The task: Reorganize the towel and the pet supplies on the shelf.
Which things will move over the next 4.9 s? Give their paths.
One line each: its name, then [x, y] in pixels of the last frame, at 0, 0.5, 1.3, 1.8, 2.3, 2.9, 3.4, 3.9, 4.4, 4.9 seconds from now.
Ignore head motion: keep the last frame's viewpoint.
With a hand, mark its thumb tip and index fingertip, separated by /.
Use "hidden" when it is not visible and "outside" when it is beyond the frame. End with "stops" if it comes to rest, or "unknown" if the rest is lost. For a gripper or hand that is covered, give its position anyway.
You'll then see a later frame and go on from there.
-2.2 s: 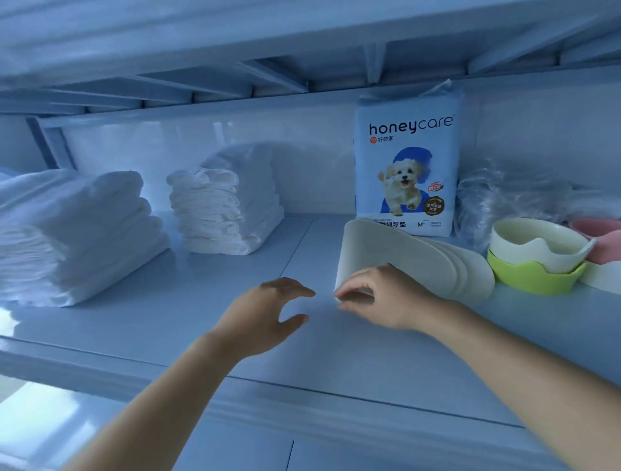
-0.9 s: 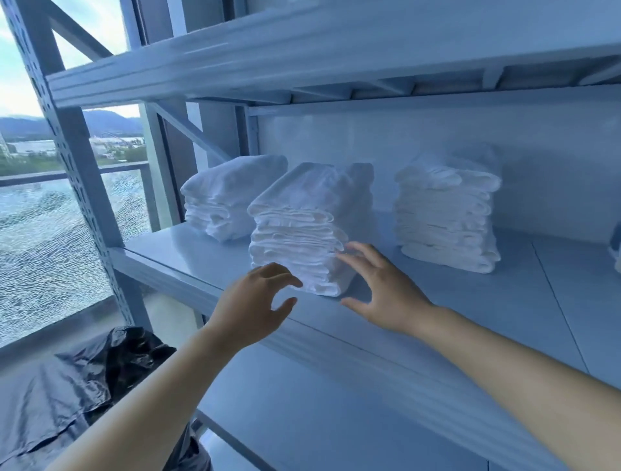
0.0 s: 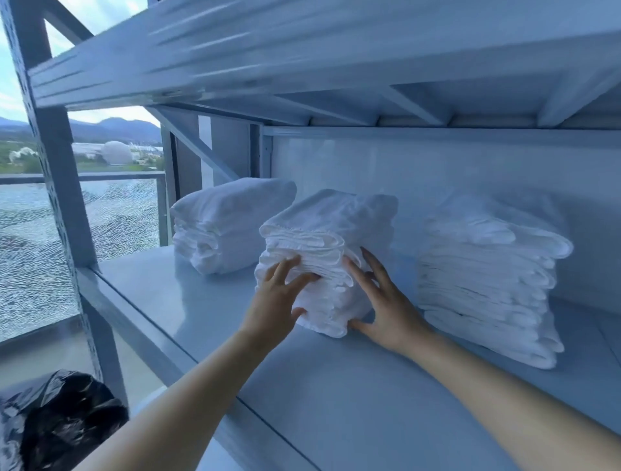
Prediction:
short stack of folded white towels: [228, 223] [228, 223] [228, 223] [226, 224] [246, 218] [259, 216] stops
left hand: [303, 313]/[315, 277] [303, 293]/[320, 258] [193, 263]/[202, 246] [191, 265]/[188, 223] [221, 253]/[230, 216] [221, 258]/[239, 220] [232, 236]/[241, 219] [239, 243]/[246, 221] [243, 231]/[251, 211] [294, 261]/[305, 216]
right hand: [347, 321]/[345, 257] [344, 302]/[343, 242] [228, 271]/[228, 235] [217, 269]/[217, 224] [233, 258]/[241, 217] [240, 257]/[256, 230] [245, 249]/[254, 221] [252, 249]/[256, 224] [247, 242]/[246, 207] [302, 277]/[309, 237]

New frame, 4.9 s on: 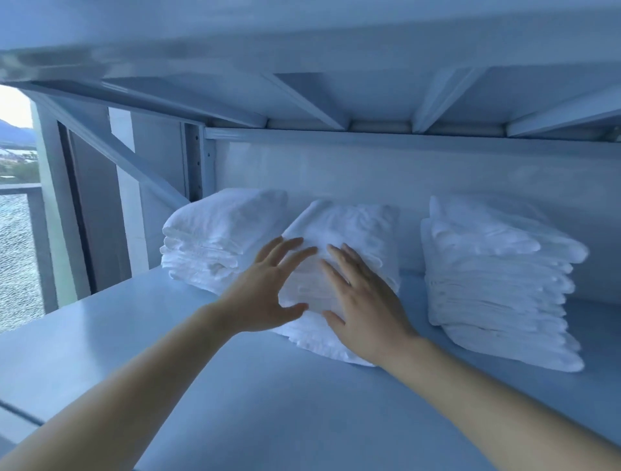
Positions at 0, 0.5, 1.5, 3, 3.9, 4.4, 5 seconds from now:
stack of folded white towels: [335, 267] [339, 273] [324, 264] [298, 249] stops
left hand: [309, 303]/[316, 244] [318, 332]/[322, 246] [269, 296]/[307, 243] [358, 290]/[372, 247] [476, 312]/[498, 270] [470, 324]/[495, 274] [464, 330]/[499, 277]
right hand: [324, 323]/[325, 270] [345, 346]/[342, 268] [339, 326]/[330, 257] [382, 296]/[382, 256] [523, 318]/[523, 269] [517, 339]/[525, 276] [529, 343]/[528, 296]

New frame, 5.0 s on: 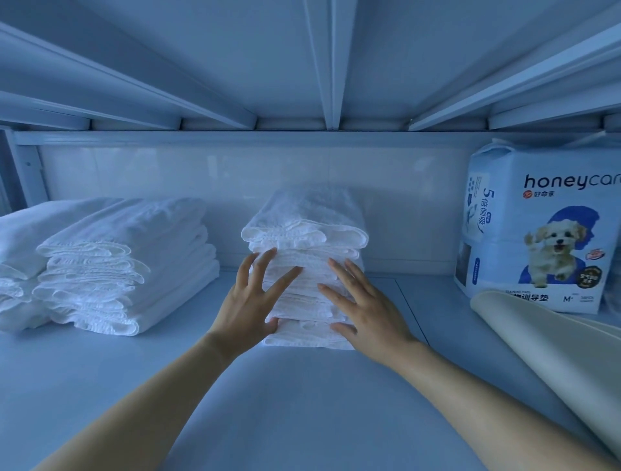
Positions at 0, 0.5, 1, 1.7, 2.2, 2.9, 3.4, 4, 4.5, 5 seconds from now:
tall stack of folded white towels: [307, 264] [304, 266] [303, 266] [304, 266] [302, 264] [295, 264] [242, 271] [214, 260] [217, 261] [219, 255]
left hand: [277, 325]/[298, 268] [277, 332]/[287, 305] [269, 329]/[287, 303] [280, 337]/[292, 303] [270, 336]/[291, 309] [276, 317]/[291, 304] [217, 335]/[235, 322] [182, 328]/[200, 310] [158, 336]/[160, 287] [167, 311]/[171, 268]
right hand: [331, 328]/[321, 283] [342, 329]/[331, 289] [344, 331]/[330, 290] [340, 342]/[333, 293] [336, 331]/[330, 279] [341, 336]/[325, 286] [290, 346]/[270, 296] [256, 320]/[233, 276] [234, 349]/[207, 295] [221, 317]/[201, 270]

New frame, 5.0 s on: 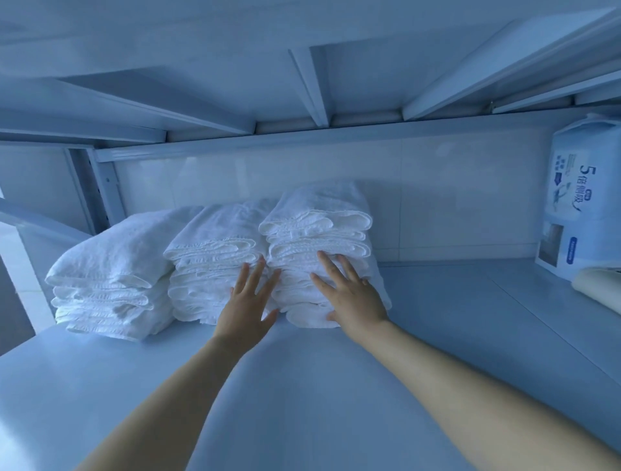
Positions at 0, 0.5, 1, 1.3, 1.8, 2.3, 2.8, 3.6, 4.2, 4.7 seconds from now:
short stack of folded white towels: [115, 274] [115, 274] [115, 274] [115, 274] [124, 270] [127, 264] stops
left hand: [278, 309]/[278, 268] [262, 316]/[267, 280] [215, 311]/[221, 278] [131, 343]/[140, 291] [132, 336]/[156, 286] [150, 315]/[172, 276] [190, 311]/[189, 272] [295, 327]/[307, 292] [312, 311]/[310, 288] [493, 357]/[473, 332]
right hand: [331, 312]/[309, 268] [344, 343]/[328, 303] [263, 322]/[249, 292] [198, 317]/[182, 291] [229, 308]/[189, 283] [233, 303]/[190, 278] [244, 319]/[207, 286] [333, 330]/[321, 290] [347, 331]/[343, 297] [522, 365]/[495, 327]

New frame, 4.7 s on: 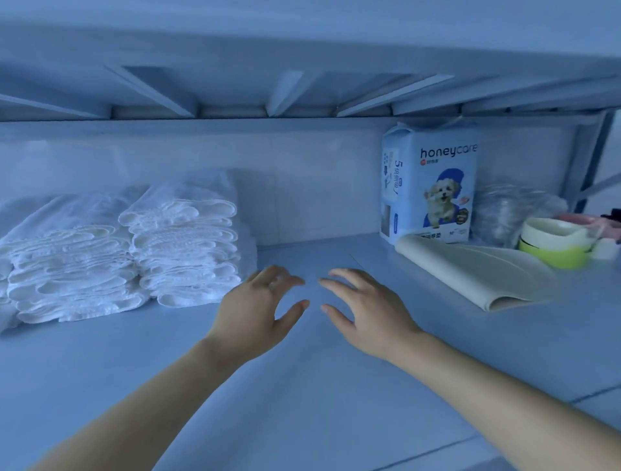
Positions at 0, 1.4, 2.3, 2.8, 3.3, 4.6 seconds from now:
left hand: [306, 299]/[302, 285] outside outside outside outside outside
right hand: [325, 301]/[318, 280] outside outside outside outside outside

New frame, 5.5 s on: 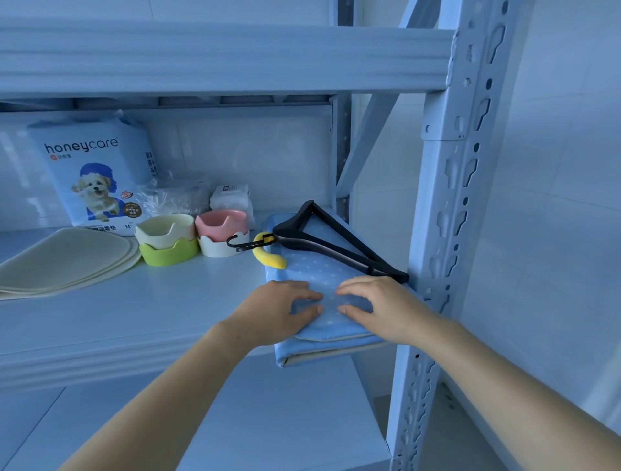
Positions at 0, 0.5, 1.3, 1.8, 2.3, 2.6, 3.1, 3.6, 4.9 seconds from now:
bunch of black hangers: [320, 240] [320, 240] [320, 240] [316, 213] [315, 214] [318, 215] [329, 214] [322, 214] [321, 212]
folded blue polka-dot pet mat: [330, 291] [328, 282] [323, 264] [318, 268] [318, 268] [318, 268] [318, 268] [318, 268] [316, 253]
left hand: [323, 305]/[326, 290] [316, 292]/[323, 278] [308, 273]/[316, 262] [302, 243]/[305, 234] [285, 228]/[288, 212] [277, 226]/[296, 210] [283, 221]/[304, 209] [298, 238]/[303, 226] [305, 246]/[305, 237]
right hand: [338, 306]/[334, 287] [338, 288]/[347, 302] [329, 267]/[333, 276] [316, 233]/[314, 222] [318, 228]/[329, 232] [327, 234]/[334, 235] [338, 234]/[338, 232] [315, 234]/[318, 227] [314, 247]/[322, 259]

